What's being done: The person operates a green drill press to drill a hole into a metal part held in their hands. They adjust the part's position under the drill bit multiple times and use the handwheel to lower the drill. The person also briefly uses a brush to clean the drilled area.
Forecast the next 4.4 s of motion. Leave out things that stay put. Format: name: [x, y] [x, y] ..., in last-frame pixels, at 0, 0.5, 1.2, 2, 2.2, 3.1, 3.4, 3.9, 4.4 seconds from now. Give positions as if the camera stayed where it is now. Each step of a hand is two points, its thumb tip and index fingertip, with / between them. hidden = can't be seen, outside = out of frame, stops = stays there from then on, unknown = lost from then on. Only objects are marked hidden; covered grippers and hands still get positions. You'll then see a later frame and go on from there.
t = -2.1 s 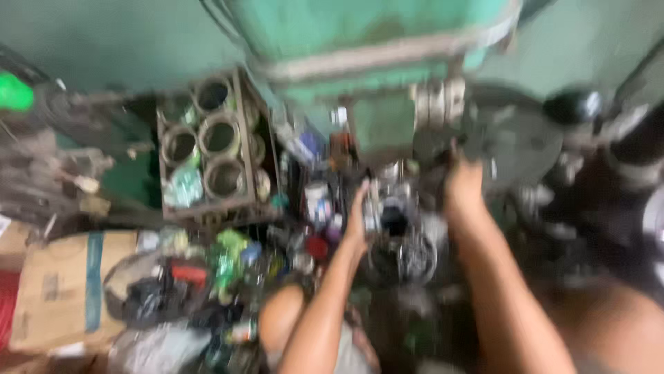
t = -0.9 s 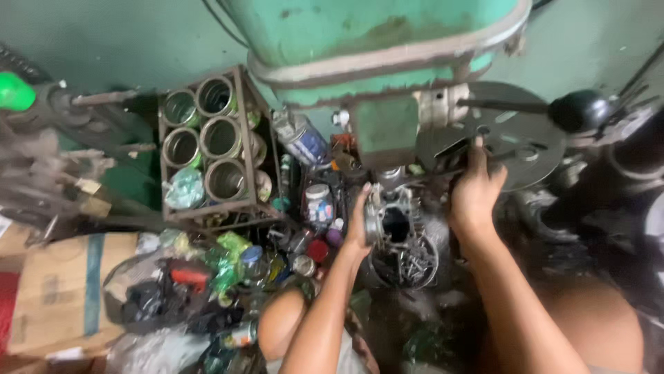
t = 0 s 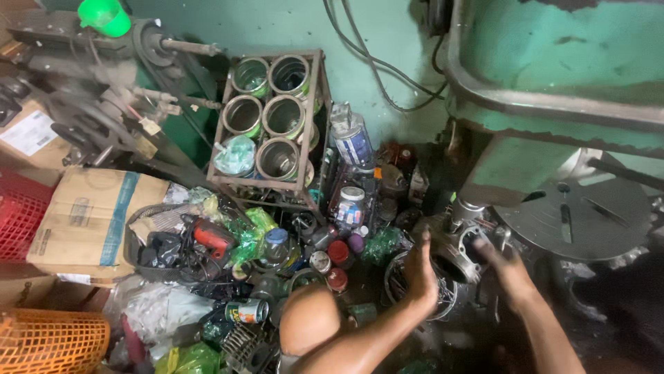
left hand: [423, 233]/[437, 239] [419, 203]/[410, 195] [420, 149]/[409, 150] [471, 207]/[460, 200] [474, 206]/[457, 198] [488, 211]/[472, 205] [481, 206]/[460, 200] [435, 201]/[415, 207] [483, 218]/[461, 208]
right hand: [478, 242]/[495, 245] [462, 266]/[463, 257] [465, 259]/[478, 249] [469, 260]/[479, 248] [468, 261]/[478, 250] [467, 262]/[476, 251] [468, 262]/[474, 249] [477, 266]/[488, 254] [474, 260]/[477, 252]

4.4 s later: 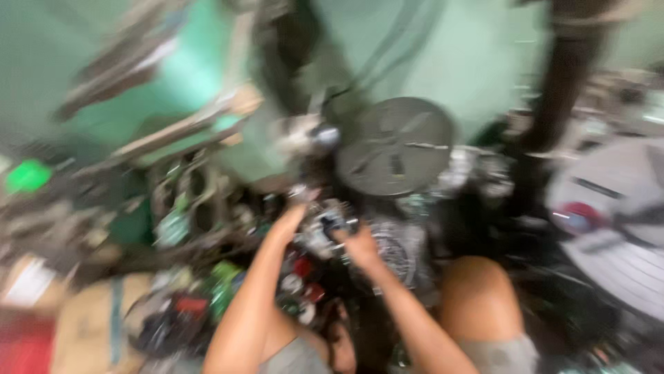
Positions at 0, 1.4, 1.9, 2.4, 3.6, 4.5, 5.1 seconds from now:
right hand: [332, 233]/[351, 224] [323, 234]/[338, 224] [319, 233]/[339, 219] stops

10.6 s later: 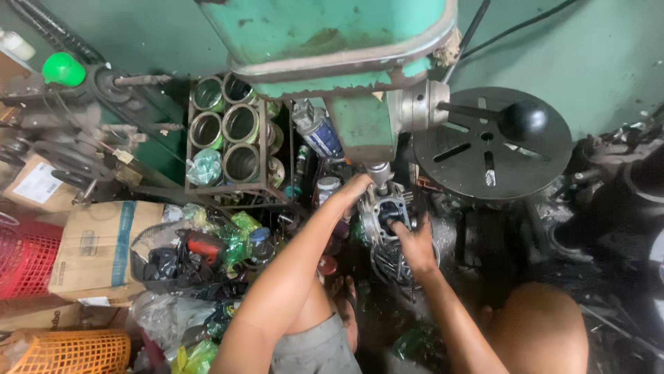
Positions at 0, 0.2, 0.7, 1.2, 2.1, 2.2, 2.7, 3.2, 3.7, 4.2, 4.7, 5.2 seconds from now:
left hand: [385, 183]/[388, 187] [383, 183]/[386, 187] [374, 174]/[371, 181] [612, 280]/[619, 262] outside outside outside [421, 235]/[483, 230] [362, 201]/[375, 204] [361, 190]/[360, 202] [374, 171]/[377, 171] [381, 169]/[384, 175]
right hand: [389, 222]/[405, 211] [385, 222]/[403, 211] [389, 219]/[412, 211] [394, 227]/[412, 211] [403, 224]/[419, 215] [404, 223]/[420, 215] [402, 221]/[419, 213] [399, 231]/[418, 217] [392, 225]/[410, 214] [392, 221]/[409, 210] [390, 221]/[408, 210] [386, 217]/[404, 207]

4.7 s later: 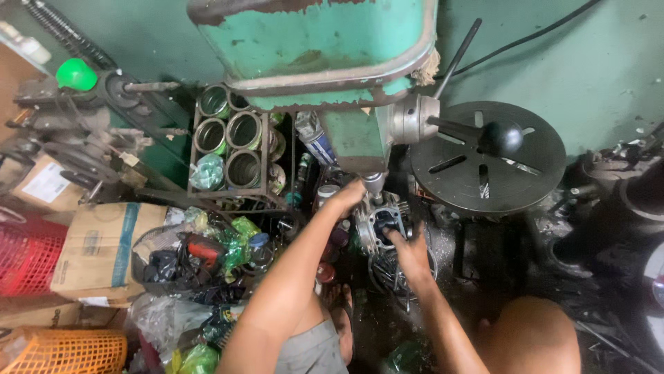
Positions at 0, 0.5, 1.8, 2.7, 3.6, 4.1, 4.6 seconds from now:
left hand: [373, 181]/[376, 181] [380, 179]/[383, 185] [375, 182]/[377, 188] [375, 181]/[379, 184] [375, 187]/[377, 187] [375, 185]/[379, 186] [382, 178]/[389, 183]

